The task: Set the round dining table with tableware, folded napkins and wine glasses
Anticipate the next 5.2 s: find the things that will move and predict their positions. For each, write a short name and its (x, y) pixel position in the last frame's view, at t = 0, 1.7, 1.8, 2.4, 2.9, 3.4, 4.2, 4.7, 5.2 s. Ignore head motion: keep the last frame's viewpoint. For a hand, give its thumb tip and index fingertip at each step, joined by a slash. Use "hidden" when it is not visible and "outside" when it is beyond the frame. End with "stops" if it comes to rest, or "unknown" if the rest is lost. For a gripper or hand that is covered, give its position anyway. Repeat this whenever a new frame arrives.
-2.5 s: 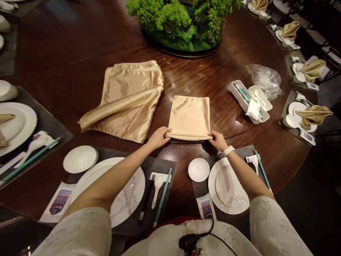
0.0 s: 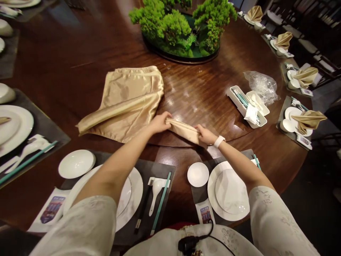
gold satin napkin: (184, 131) (172, 134) (172, 133) (171, 130) (181, 135) (185, 133) (187, 134) (235, 194) (236, 196)
left hand: (170, 125)/(172, 118) (176, 129)/(176, 126) (168, 121)/(170, 122) (165, 129)/(163, 127) (178, 148)/(183, 148) (179, 134)/(177, 137) (176, 133)/(172, 124) (222, 180)/(218, 178) (231, 190)/(231, 191)
right hand: (200, 136)/(194, 129) (182, 130)/(183, 131) (182, 130)/(184, 127) (179, 124)/(176, 123) (187, 144)/(186, 136) (189, 129)/(190, 131) (193, 140)/(192, 138) (241, 202)/(239, 194) (246, 190)/(247, 190)

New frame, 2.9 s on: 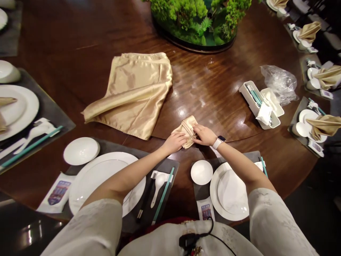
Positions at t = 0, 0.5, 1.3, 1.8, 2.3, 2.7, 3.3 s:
gold satin napkin: (187, 131) (191, 128) (193, 130) (240, 197) (240, 198) (240, 198) (236, 197)
left hand: (183, 144)/(188, 144) (186, 130)/(183, 132) (183, 128)/(179, 119) (227, 181)/(222, 178) (235, 191)/(234, 192) (230, 196)/(228, 194) (222, 207)/(217, 194)
right hand: (193, 141)/(192, 132) (196, 125)/(197, 127) (200, 137)/(199, 135) (246, 206)/(244, 198) (251, 194)/(251, 193) (253, 187)/(252, 190) (239, 206)/(237, 196)

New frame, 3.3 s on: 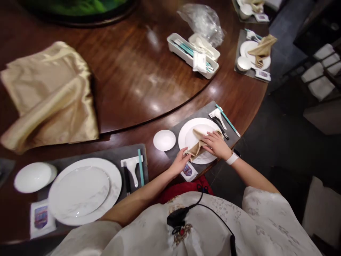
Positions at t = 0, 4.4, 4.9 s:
gold satin napkin: (52, 98) outside outside

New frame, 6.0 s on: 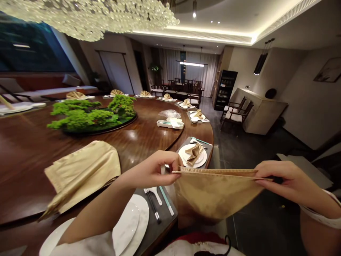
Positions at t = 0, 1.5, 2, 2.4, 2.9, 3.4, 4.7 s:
gold satin napkin: (217, 191) (190, 191) (171, 159) (147, 133) (133, 124) (141, 150) (139, 147)
left hand: (182, 175)/(168, 176) (157, 177)/(143, 181) (130, 147)/(137, 131) (121, 106)/(123, 105) (117, 133)/(119, 134) (138, 168)/(129, 168) (134, 163)/(126, 164)
right hand: (257, 179)/(256, 184) (230, 173)/(232, 176) (211, 133)/(213, 131) (162, 106)/(164, 102) (149, 125)/(153, 126) unknown

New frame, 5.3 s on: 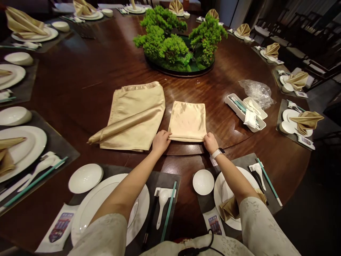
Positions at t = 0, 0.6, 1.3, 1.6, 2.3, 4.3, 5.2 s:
gold satin napkin: (188, 122) (187, 127) (185, 132) (185, 134) (185, 131) (171, 139) (173, 140)
left hand: (168, 139)/(171, 134) (173, 138)/(165, 132) (166, 143)/(169, 138) (168, 143)/(169, 139) (173, 140)/(175, 140) (180, 134)/(183, 134) (167, 137)/(166, 136)
right hand: (206, 140)/(203, 140) (203, 138)/(206, 137) (204, 141)/(201, 142) (205, 140)/(204, 139) (197, 140)/(195, 138) (181, 134)/(183, 136) (177, 134)/(176, 132)

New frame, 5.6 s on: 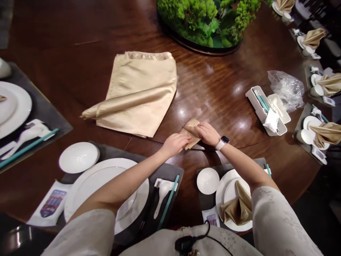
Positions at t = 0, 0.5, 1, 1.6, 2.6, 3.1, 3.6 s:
gold satin napkin: (191, 133) (193, 134) (194, 132) (187, 142) (98, 212) (97, 206) (103, 202)
left hand: (185, 144)/(189, 144) (189, 140)/(188, 141) (187, 130)/(184, 131) (170, 141)/(167, 134) (71, 202)/(100, 186) (77, 185)/(90, 179) (66, 175)/(74, 167)
right hand: (199, 134)/(193, 131) (201, 144)/(195, 139) (199, 142)/(196, 139) (192, 150)/(193, 148) (108, 213)/(114, 208) (117, 209)/(121, 205) (140, 210)/(145, 210)

